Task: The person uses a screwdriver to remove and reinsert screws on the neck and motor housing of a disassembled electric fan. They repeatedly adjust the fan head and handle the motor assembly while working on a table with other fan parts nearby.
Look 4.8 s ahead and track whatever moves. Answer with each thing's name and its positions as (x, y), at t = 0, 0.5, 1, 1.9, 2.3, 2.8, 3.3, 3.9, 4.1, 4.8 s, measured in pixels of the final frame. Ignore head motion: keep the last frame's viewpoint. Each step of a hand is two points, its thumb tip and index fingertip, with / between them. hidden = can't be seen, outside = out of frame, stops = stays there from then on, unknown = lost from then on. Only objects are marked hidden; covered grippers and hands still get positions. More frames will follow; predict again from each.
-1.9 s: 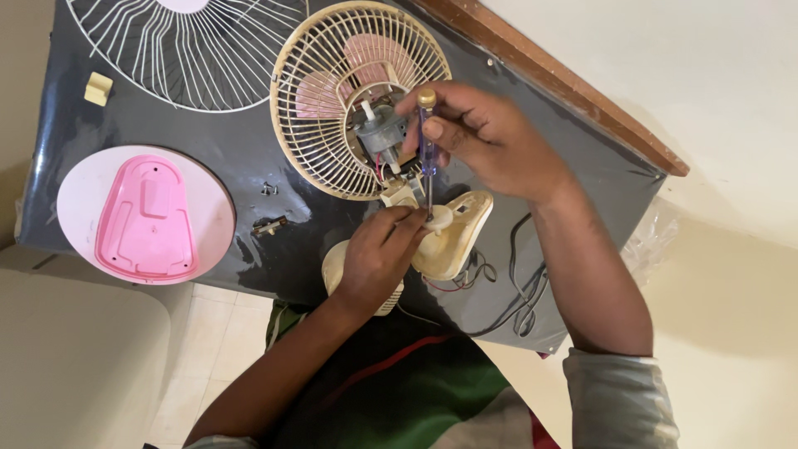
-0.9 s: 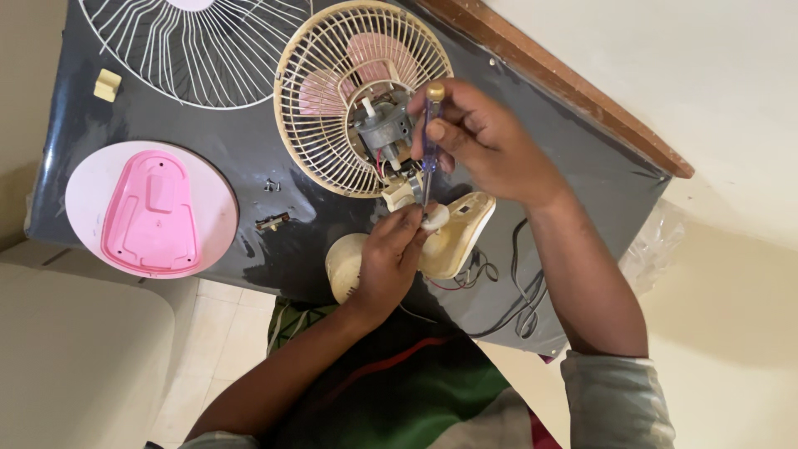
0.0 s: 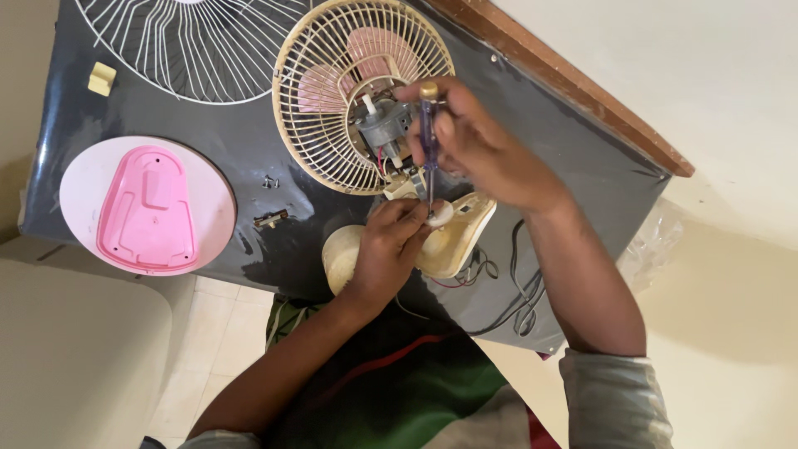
purple-handled screwdriver with gold cap: (429, 147) (432, 159) (439, 161) (420, 160) (420, 146) (427, 165) (426, 168) (422, 148) (427, 162) (436, 159)
right hand: (429, 132)/(407, 90) (423, 140)/(417, 134) (430, 140)/(446, 117) (411, 134)/(410, 101) (399, 149)/(403, 107) (422, 146)/(414, 114) (406, 138)/(400, 70) (394, 146)/(403, 108) (410, 138)/(405, 87) (420, 141)/(411, 94)

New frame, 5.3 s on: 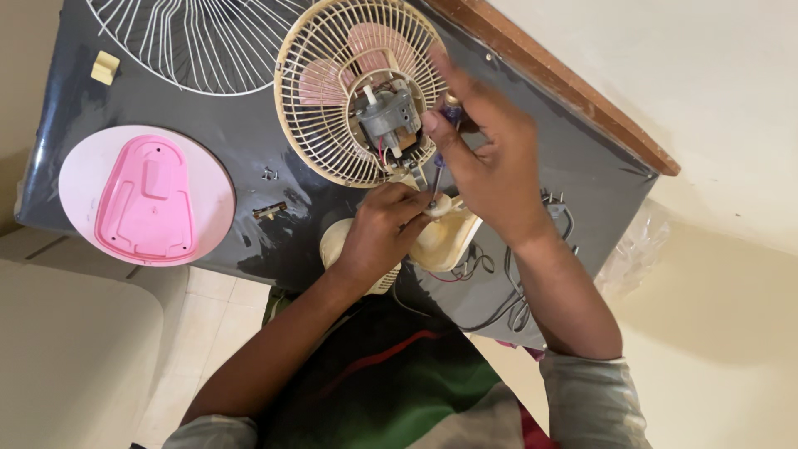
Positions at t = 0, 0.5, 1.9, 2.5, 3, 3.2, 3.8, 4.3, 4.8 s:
purple-handled screwdriver with gold cap: (443, 150) (440, 142) (445, 139) (439, 143) (433, 140) (435, 136) (437, 137) (444, 141) (474, 171)
right hand: (420, 122)/(435, 56) (411, 131)/(446, 90) (422, 117)/(435, 92) (435, 105)/(450, 79) (442, 106)/(418, 87) (452, 98)/(428, 72) (462, 96)/(422, 93) (455, 107)/(450, 102) (435, 168)/(443, 162)

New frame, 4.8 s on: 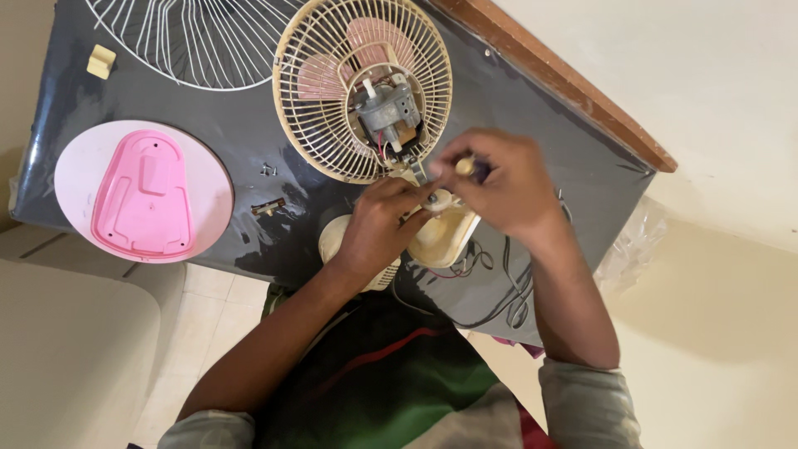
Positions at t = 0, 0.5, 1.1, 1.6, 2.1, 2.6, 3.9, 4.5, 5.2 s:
purple-handled screwdriver with gold cap: (476, 171) (454, 191) (480, 195) (478, 202) (484, 197) (488, 204) (482, 207) (505, 182) (518, 256)
white plastic gear with shaft: (439, 200) (431, 202) (423, 203) (423, 204) hidden hidden hidden (433, 208) (446, 261)
left hand: (429, 216)/(434, 187) (429, 213)/(432, 183) (423, 217)/(419, 206) (425, 215)/(422, 199) (422, 216)/(414, 208) (422, 215)/(420, 199) (423, 213)/(418, 202) (425, 224)/(420, 166) (435, 279)/(438, 248)
right hand: (438, 167)/(446, 161) (427, 201)/(441, 191) (431, 207)/(443, 199) (430, 202)/(438, 193) (436, 208)/(437, 202) (438, 210)/(438, 200) (429, 202)/(439, 197) (480, 182)/(482, 184) (482, 257)/(474, 248)

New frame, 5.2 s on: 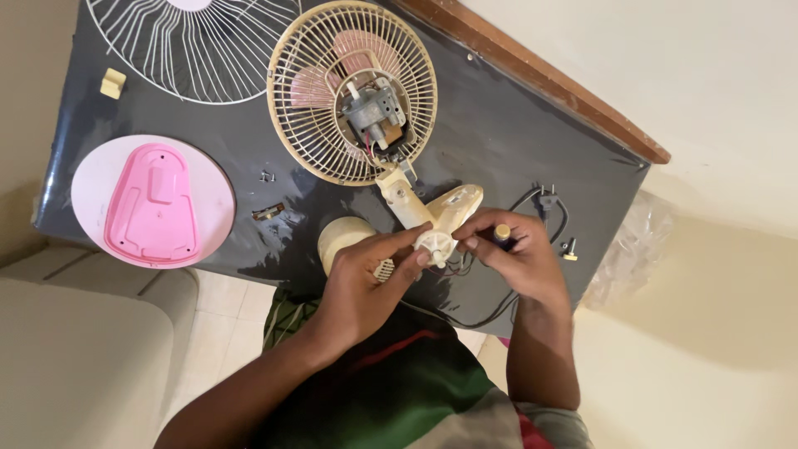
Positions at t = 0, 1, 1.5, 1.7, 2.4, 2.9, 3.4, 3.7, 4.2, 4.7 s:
purple-handled screwdriver with gold cap: (506, 239) (492, 232) (487, 204) (491, 185) (484, 178) (476, 184) (463, 182) (459, 184) (460, 183) (467, 185)
white plastic gear with shaft: (435, 246) (451, 250) (442, 186) (448, 172) (449, 164) (441, 168) (426, 170) (426, 173) (425, 171) (432, 170)
left hand: (423, 260)/(425, 231) (435, 255)/(447, 224) (433, 203)/(432, 183) (416, 187)/(419, 162) (414, 202)/(414, 177) (415, 191)/(419, 178) (416, 186)/(413, 165) (416, 189)/(414, 169) (413, 187)/(404, 170) (414, 188)/(410, 181)
right hand: (473, 243)/(463, 234) (470, 234)/(459, 236) (449, 197)/(453, 177) (453, 181)/(454, 175) (455, 172)/(453, 168) (446, 177)/(444, 168) (437, 179)/(435, 161) (440, 180)/(434, 161) (430, 179)/(434, 163) (440, 178)/(441, 162)

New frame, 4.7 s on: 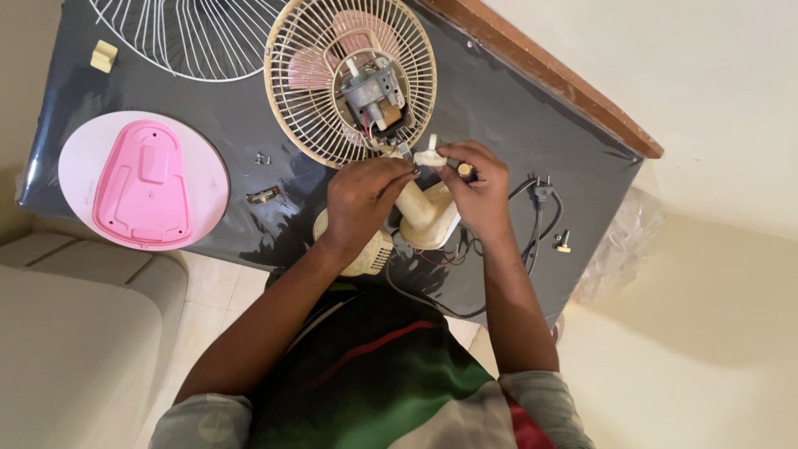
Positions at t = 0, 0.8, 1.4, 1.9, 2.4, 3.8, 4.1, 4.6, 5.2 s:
purple-handled screwdriver with gold cap: (466, 173) (469, 160) (460, 163) (474, 152) (473, 136) (473, 158) (466, 157) (467, 168) (457, 181)
white plastic gear with shaft: (430, 157) (434, 150) (426, 155) (433, 147) (432, 126) (423, 106) (427, 117) (433, 125) (432, 149)
cream table fan with pink blades: (368, 90) (368, 90) (377, 119) (407, 133) (403, 104) (382, 55) (381, 59) (389, 69) (407, 75)
small metal screw: (415, 171) (417, 167) hidden hidden hidden (420, 139) (423, 140) (428, 149) hidden
left hand: (412, 175)/(408, 167) (416, 176)/(406, 160) (421, 176)/(415, 155) (427, 170)/(423, 153) (421, 151)/(422, 134) (413, 134)/(410, 124) (419, 145)/(413, 136) (419, 154)/(415, 146) (429, 140)/(422, 124)
right hand: (438, 166)/(440, 150) (440, 156)/(440, 143) (435, 159)/(436, 145) (444, 153)/(445, 138) (440, 135)/(443, 118) (427, 151)/(434, 139) (430, 145)/(430, 131) (434, 148)/(441, 141) (431, 161)/(438, 148)

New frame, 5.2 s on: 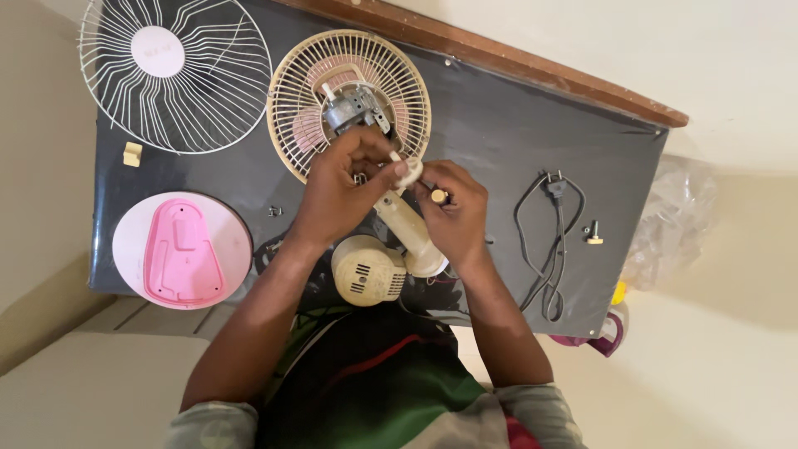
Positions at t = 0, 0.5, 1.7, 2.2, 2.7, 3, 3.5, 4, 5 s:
purple-handled screwdriver with gold cap: (440, 197) (445, 193) (449, 200) (442, 198) (434, 202) (429, 204) (425, 212) stops
cream table fan with pink blades: (354, 115) (359, 113) (369, 109) (370, 105) stops
right hand: (412, 182)/(414, 169) (410, 179)/(412, 169) (414, 187)/(418, 177) (410, 189)/(413, 179) (401, 189)/(408, 180) (401, 189)/(407, 181) (397, 194)/(407, 180) (401, 191)/(410, 184) (404, 191)/(414, 185)

